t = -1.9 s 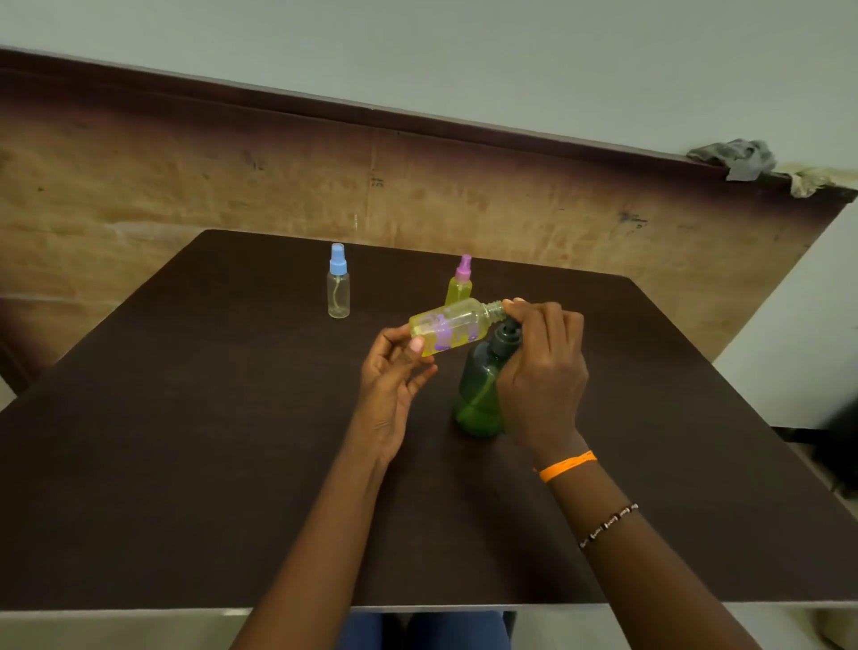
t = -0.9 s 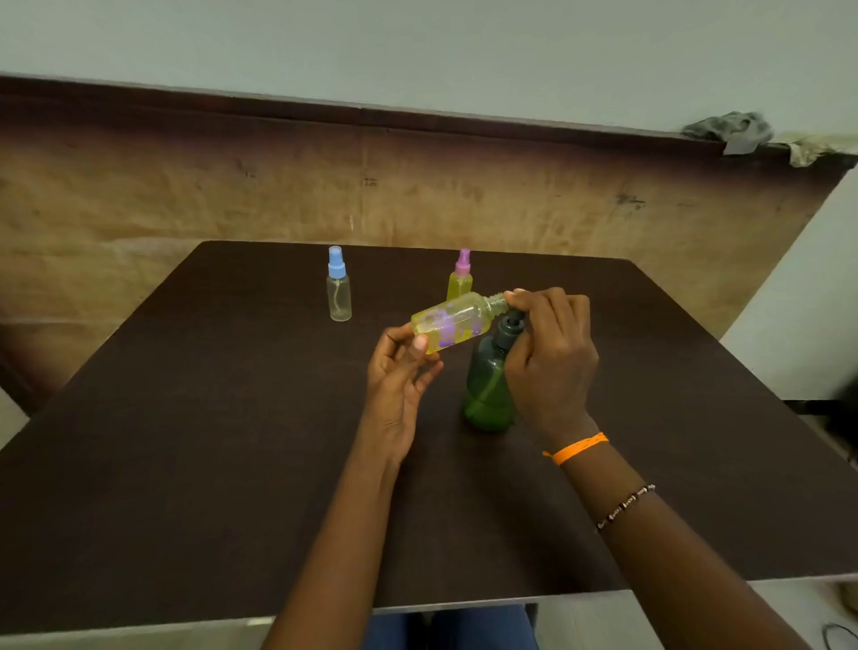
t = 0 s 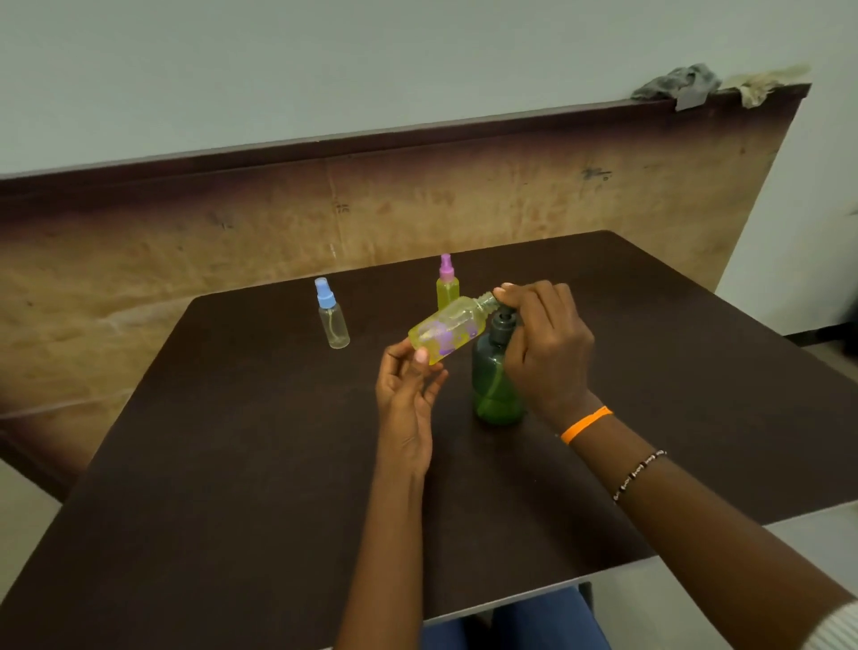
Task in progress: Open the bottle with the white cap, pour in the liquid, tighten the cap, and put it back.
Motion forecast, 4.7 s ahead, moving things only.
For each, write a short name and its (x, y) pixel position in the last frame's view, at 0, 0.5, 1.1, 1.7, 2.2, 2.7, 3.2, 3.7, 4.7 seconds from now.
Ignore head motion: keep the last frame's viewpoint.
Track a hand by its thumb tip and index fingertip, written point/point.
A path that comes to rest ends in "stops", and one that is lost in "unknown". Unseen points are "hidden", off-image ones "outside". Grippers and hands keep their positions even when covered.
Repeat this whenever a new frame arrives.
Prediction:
right hand: (525, 305)/(501, 294) (518, 287)/(504, 300) (511, 282)/(504, 305) (512, 283)/(503, 297) (512, 287)/(500, 298) (517, 287)/(500, 295) stops

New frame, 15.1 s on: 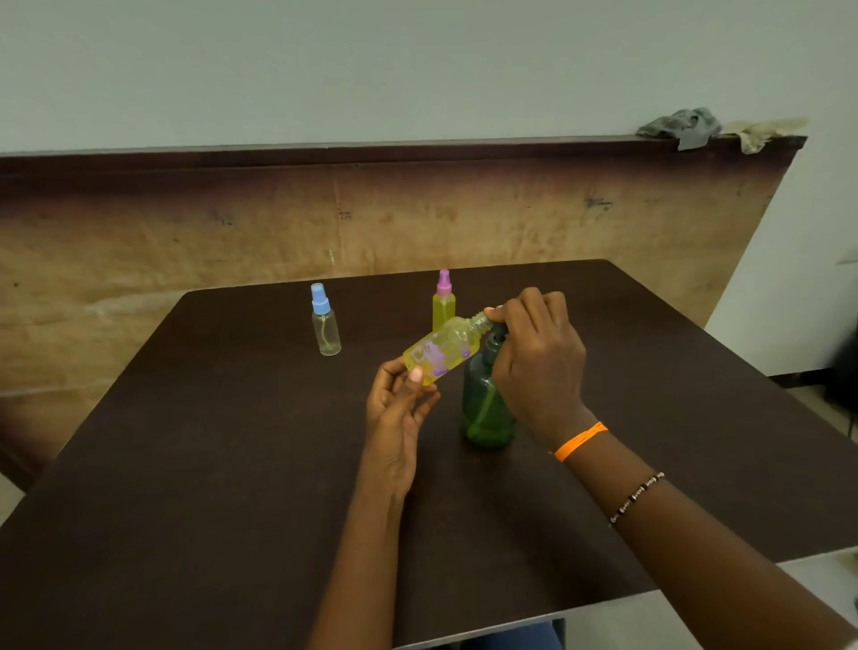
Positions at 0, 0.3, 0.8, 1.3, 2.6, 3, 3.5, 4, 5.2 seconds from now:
small clear bottle with purple print: (444, 348) (447, 349) (447, 350) (447, 350) (447, 352) (444, 351) (444, 352) (447, 358) (413, 347)
left hand: (421, 372)/(420, 361) (431, 367)/(422, 362) (423, 372)/(421, 363) (424, 372)/(422, 363) (425, 376)/(429, 367) (425, 374)/(425, 368) (429, 371)/(424, 366) (431, 375)/(441, 368) (397, 373)/(420, 362)
right hand: (516, 310)/(501, 320) (519, 322)/(500, 314) (524, 309)/(505, 321) (521, 321)/(500, 311) (514, 307)/(506, 322) (513, 315)/(504, 319) (507, 315)/(502, 328) (519, 322)/(504, 317) (556, 387)/(555, 373)

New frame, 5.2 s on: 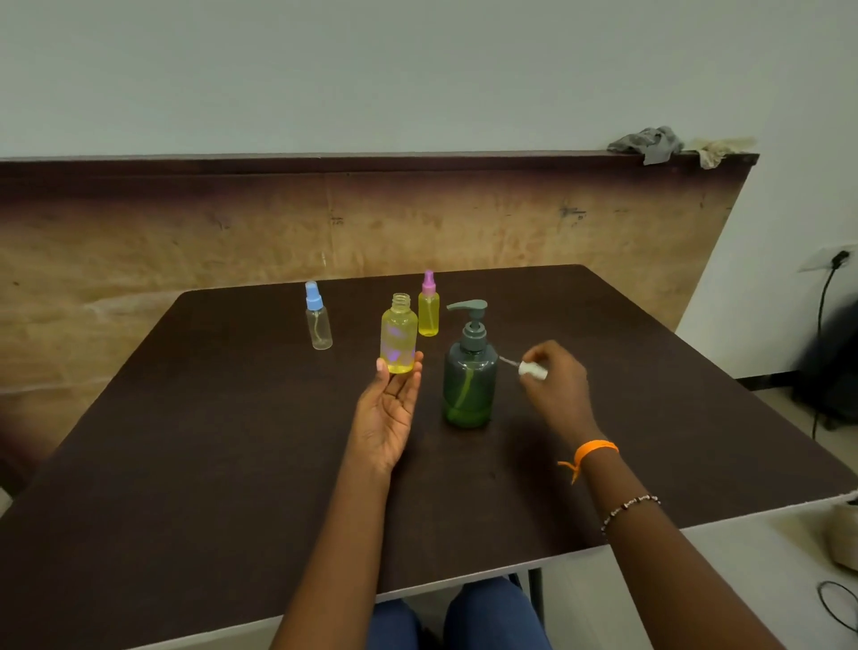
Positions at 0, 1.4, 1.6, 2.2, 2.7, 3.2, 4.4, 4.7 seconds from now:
small clear bottle with purple print: (398, 336) (407, 337) (401, 334) (391, 333) (396, 331) (418, 336) (388, 312) (359, 329)
white spray cap: (532, 370) (425, 281) (418, 274) (408, 280) (405, 286) (439, 297) (394, 244) (372, 274)
left hand: (383, 360)/(404, 350) (386, 352)/(409, 351) (376, 355)/(405, 346) (373, 354)/(392, 344) (383, 356)/(399, 341) (406, 354)/(399, 344) (402, 345)/(385, 324) (379, 355)/(345, 334)
right hand: (528, 374)/(526, 362) (429, 295)/(406, 283) (425, 289)/(400, 280) (389, 297)/(402, 290) (381, 285)/(410, 281) (392, 288)/(418, 295) (368, 252)/(369, 260) (350, 293)/(358, 280)

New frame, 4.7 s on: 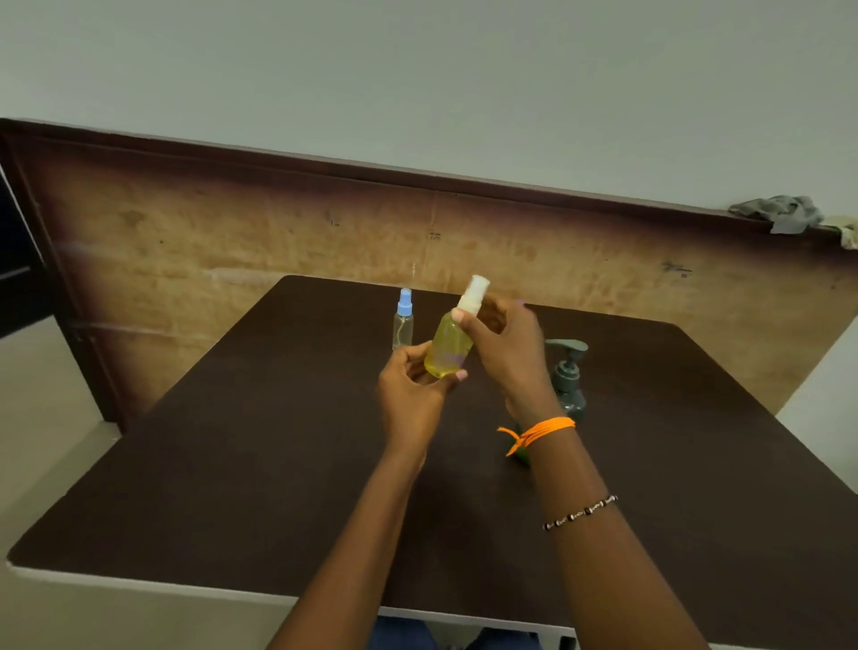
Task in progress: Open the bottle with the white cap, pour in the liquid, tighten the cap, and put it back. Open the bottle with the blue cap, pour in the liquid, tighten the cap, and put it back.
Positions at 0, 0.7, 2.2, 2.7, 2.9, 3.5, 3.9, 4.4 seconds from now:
white spray cap: (473, 295) (461, 307) stops
small plain clear bottle: (402, 332) (400, 328) (493, 370) (523, 421) (529, 420) (551, 428) (504, 408) (496, 418)
blue spray cap: (405, 303) (402, 300) (549, 328) (579, 388) (586, 389) (630, 387) (705, 387) (585, 465)
left hand: (466, 374)/(440, 346) (401, 339)/(392, 318) (499, 380)/(504, 341) (513, 414)/(538, 390) (520, 417)/(544, 390) (536, 414)/(559, 399) (503, 415)/(508, 387) (499, 426)/(492, 397)
right hand: (455, 309)/(463, 298) (450, 343)/(465, 324) (510, 320)/(547, 381) (543, 376)/(552, 375) (561, 393)/(552, 355) (600, 407)/(588, 385) (671, 388)/(682, 364) (580, 445)/(592, 447)

